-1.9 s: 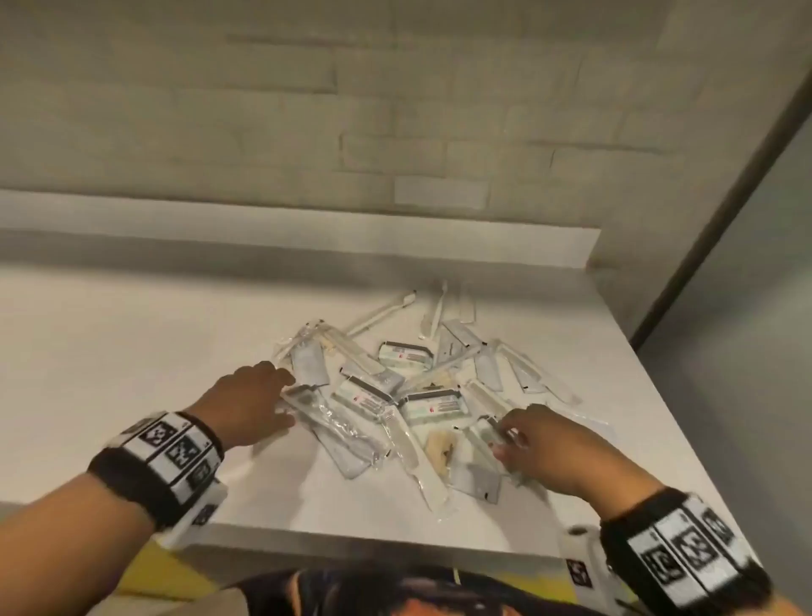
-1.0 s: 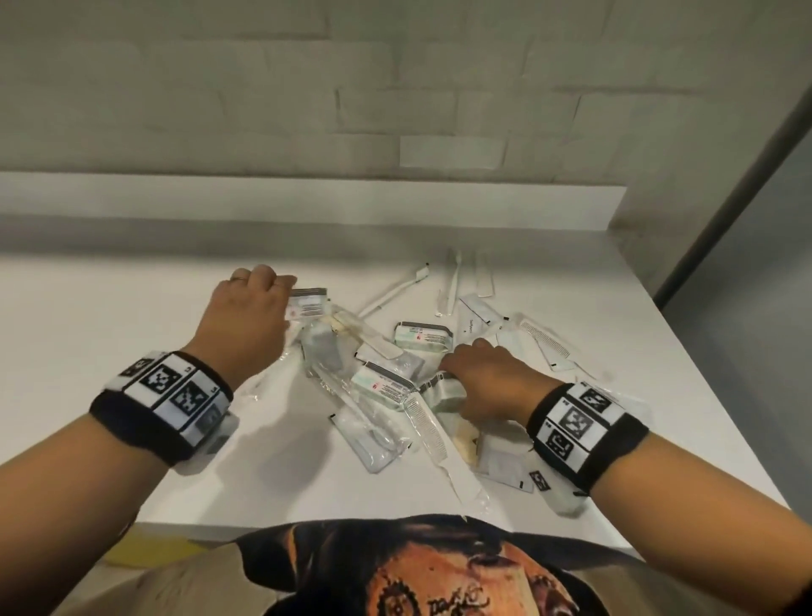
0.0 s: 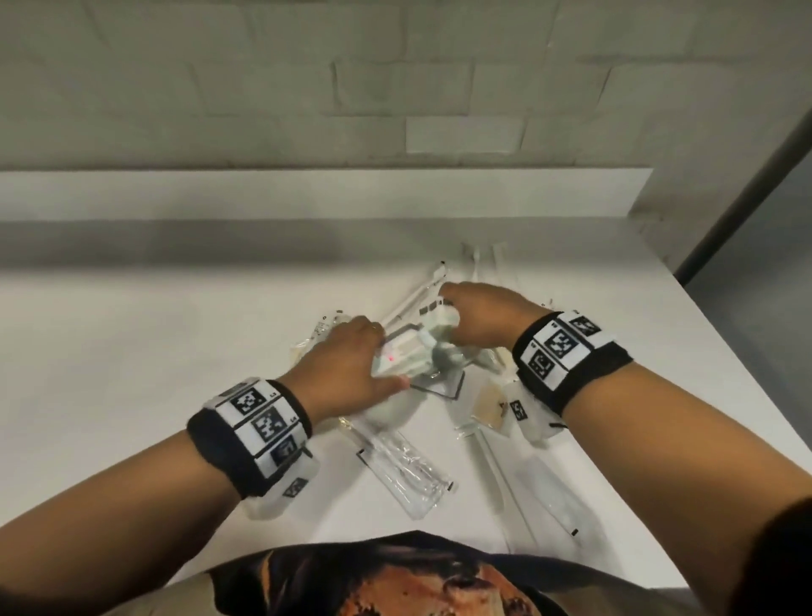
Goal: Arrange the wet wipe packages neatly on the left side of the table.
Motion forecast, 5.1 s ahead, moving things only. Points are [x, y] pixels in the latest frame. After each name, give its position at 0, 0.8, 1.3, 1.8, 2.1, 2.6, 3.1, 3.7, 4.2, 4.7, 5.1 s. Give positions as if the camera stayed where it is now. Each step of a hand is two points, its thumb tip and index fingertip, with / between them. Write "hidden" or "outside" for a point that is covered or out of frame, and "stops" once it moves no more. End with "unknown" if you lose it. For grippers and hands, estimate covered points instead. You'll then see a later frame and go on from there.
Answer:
teal and white wet wipe pack: [403, 351] [401, 320] [349, 324] [332, 313] [319, 310] [321, 318] [321, 320] [324, 333] [320, 339] stops
teal and white wet wipe pack: [416, 367] [410, 335] [357, 336] [337, 339] [325, 340] [339, 341] [324, 345] [324, 359] [313, 367] stops
teal and white wet wipe pack: [438, 311] [489, 316] [447, 254] [359, 270] [359, 268] [359, 268] [359, 268] [344, 249] [316, 311] [328, 312] [325, 311]
teal and white wet wipe pack: [441, 323] [490, 323] [431, 255] [329, 268] [281, 253] [281, 253] [281, 253] [281, 253] [300, 252] [315, 251] [279, 261]
teal and white wet wipe pack: [444, 335] [489, 338] [438, 273] [341, 281] [305, 265] [305, 265] [305, 265] [305, 265] [305, 265] [305, 265] [313, 259]
left hand: [410, 378]/[391, 342] [409, 348]/[385, 326] [345, 351]/[338, 318] [325, 321]/[317, 303] [302, 303]/[308, 298] [300, 310]/[317, 306] [304, 308]/[319, 306] [310, 370]/[320, 313] [300, 334]/[297, 318] [310, 310]/[325, 314] [308, 311]/[326, 314]
right hand: [443, 336]/[440, 300] [514, 344]/[496, 309] [456, 283]/[460, 257] [371, 274]/[373, 231] [335, 360]/[322, 330] [359, 302]/[351, 312] [331, 338]/[347, 320] [355, 268]/[362, 239] [338, 295]/[329, 298] [381, 292]/[379, 260] [340, 276]/[335, 268]

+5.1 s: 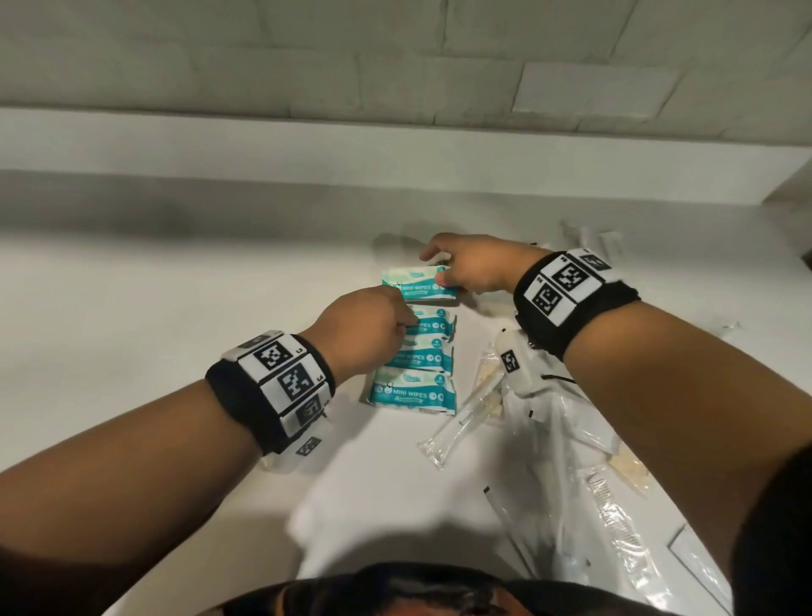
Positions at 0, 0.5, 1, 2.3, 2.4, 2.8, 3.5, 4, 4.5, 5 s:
teal and white wet wipe pack: [420, 354] [420, 354] [420, 354] [409, 278] [407, 262] [399, 251] [384, 246] stops
teal and white wet wipe pack: [412, 390] [412, 390] [412, 390] [409, 298] [406, 280] [402, 271] [386, 271] [386, 271] [372, 268] [386, 270]
teal and white wet wipe pack: [429, 323] [430, 325] [430, 325] [413, 248] [410, 232] [406, 221] [384, 219] stops
teal and white wet wipe pack: [420, 283] [433, 293] [433, 292] [392, 220] [387, 203] stops
teal and white wet wipe pack: [464, 279] [461, 264] [461, 274] [389, 203] [387, 187] [388, 180] [386, 183] stops
left hand: [403, 318]/[418, 319] [408, 316]/[419, 291] [408, 317]/[420, 295] [400, 303]/[415, 241] [392, 285]/[409, 231] [403, 283]/[403, 219] [352, 132]/[395, 185] [345, 152]/[399, 197] [335, 158]/[392, 191] [339, 145]/[393, 187]
right hand: [437, 273]/[425, 259] [471, 292]/[467, 253] [453, 275]/[461, 267] [416, 209]/[407, 200] [418, 204]/[409, 198] [414, 200]/[410, 195] [415, 155]/[399, 178] [420, 174]/[387, 191] [368, 272]/[380, 226] [394, 231]/[406, 203]

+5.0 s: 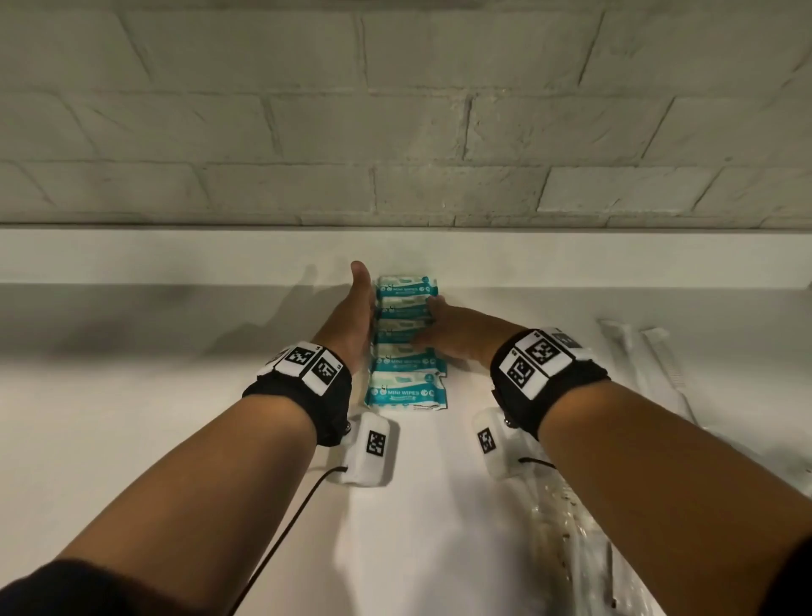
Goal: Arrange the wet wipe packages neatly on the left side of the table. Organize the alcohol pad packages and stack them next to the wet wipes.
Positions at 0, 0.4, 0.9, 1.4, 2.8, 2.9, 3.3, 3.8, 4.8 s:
toothbrush in clear wrapper: hidden hidden [586, 603] [586, 606] hidden hidden [540, 531] stops
left hand: [355, 260]/[413, 296] [366, 260]/[417, 304] [459, 389]/[454, 359] outside/[616, 604] outside outside outside outside outside
right hand: [418, 346]/[426, 307] [412, 325]/[426, 288] [576, 412]/[556, 376] outside outside/[749, 533] outside/[790, 517] outside outside outside

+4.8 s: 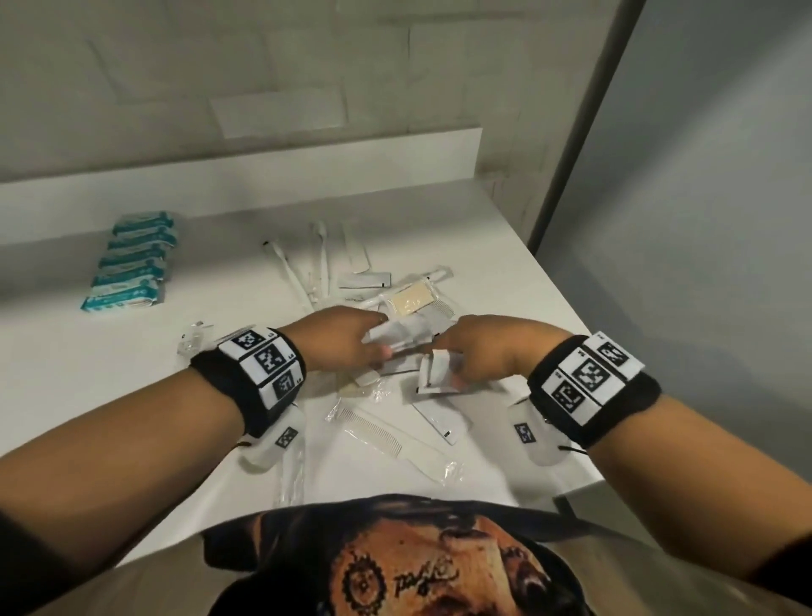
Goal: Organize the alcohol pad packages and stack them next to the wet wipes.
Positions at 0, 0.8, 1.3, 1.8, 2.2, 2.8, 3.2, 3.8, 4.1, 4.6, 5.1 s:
bunch of flat white sachets: [403, 333] [421, 326] [385, 279] [382, 264] [385, 272] [356, 258] [353, 234] [345, 241] [364, 251] [371, 256] [379, 269]
left hand: [392, 348]/[381, 340] [413, 329]/[404, 318] [400, 278]/[400, 246] [370, 237]/[389, 240] [401, 278]/[398, 255] [349, 223]/[370, 230] [334, 201]/[366, 215] [356, 269]/[354, 236] [372, 268]/[373, 241] [365, 246]/[373, 239] [381, 271]/[374, 249]
right hand: [457, 381]/[433, 371] [465, 290]/[469, 280] [398, 271]/[423, 274] [412, 279]/[403, 285] [395, 277]/[407, 195] [388, 272]/[412, 280] [384, 265]/[390, 264] [431, 216]/[431, 212] [367, 247]/[375, 249] [398, 221]/[419, 230] [369, 270]/[381, 263]

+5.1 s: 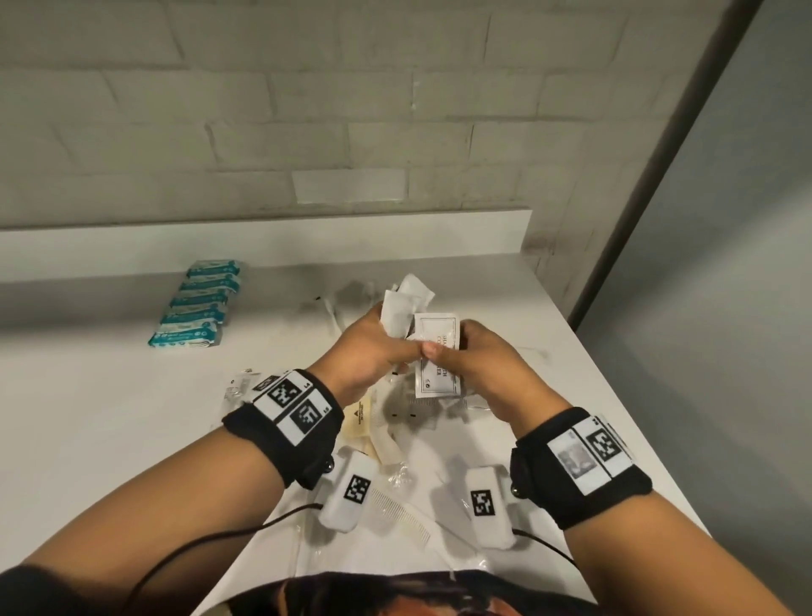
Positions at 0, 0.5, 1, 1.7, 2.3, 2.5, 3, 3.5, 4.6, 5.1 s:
bunch of flat white sachets: [428, 343] [417, 335] [410, 320] [431, 319] [440, 348] [450, 344] [480, 340] [437, 365] [417, 354] [426, 354]
left hand: [430, 346]/[425, 323] [417, 330]/[422, 310] [420, 324]/[427, 311] [410, 316]/[421, 310] [402, 313]/[405, 296] [413, 327]/[417, 306] [401, 337]/[406, 324] [416, 358]/[429, 349] [416, 284]/[462, 317] [440, 338]/[452, 344]
right hand: [419, 344]/[429, 337] [420, 342]/[418, 322] [455, 332]/[436, 333] [445, 331]/[448, 304] [465, 384]/[450, 364] [469, 340]/[458, 322] [476, 337]/[478, 305] [444, 362]/[435, 344] [401, 411]/[418, 267] [416, 393]/[416, 271]

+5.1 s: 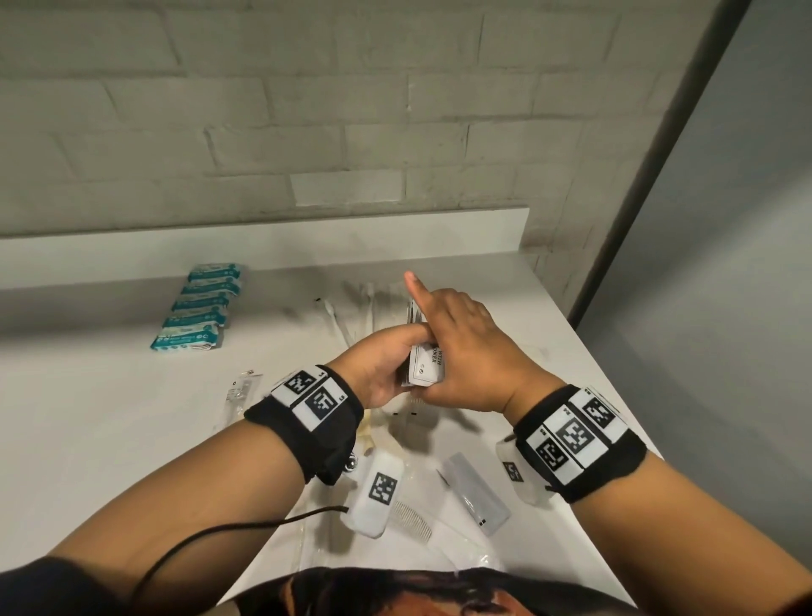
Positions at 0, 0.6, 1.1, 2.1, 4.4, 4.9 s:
bunch of flat white sachets: [425, 352] [408, 336] [339, 330] [289, 336] [290, 267] [291, 263]
left hand: [439, 336]/[451, 341] [421, 325]/[431, 322] [315, 301]/[325, 311] [286, 353]/[279, 323] [266, 260]/[268, 267] [288, 240]/[266, 229]
right hand: [416, 390]/[413, 270] [390, 386]/[417, 260] [339, 337]/[339, 336] [302, 357]/[302, 328] [312, 254]/[307, 259] [316, 248]/[318, 252]

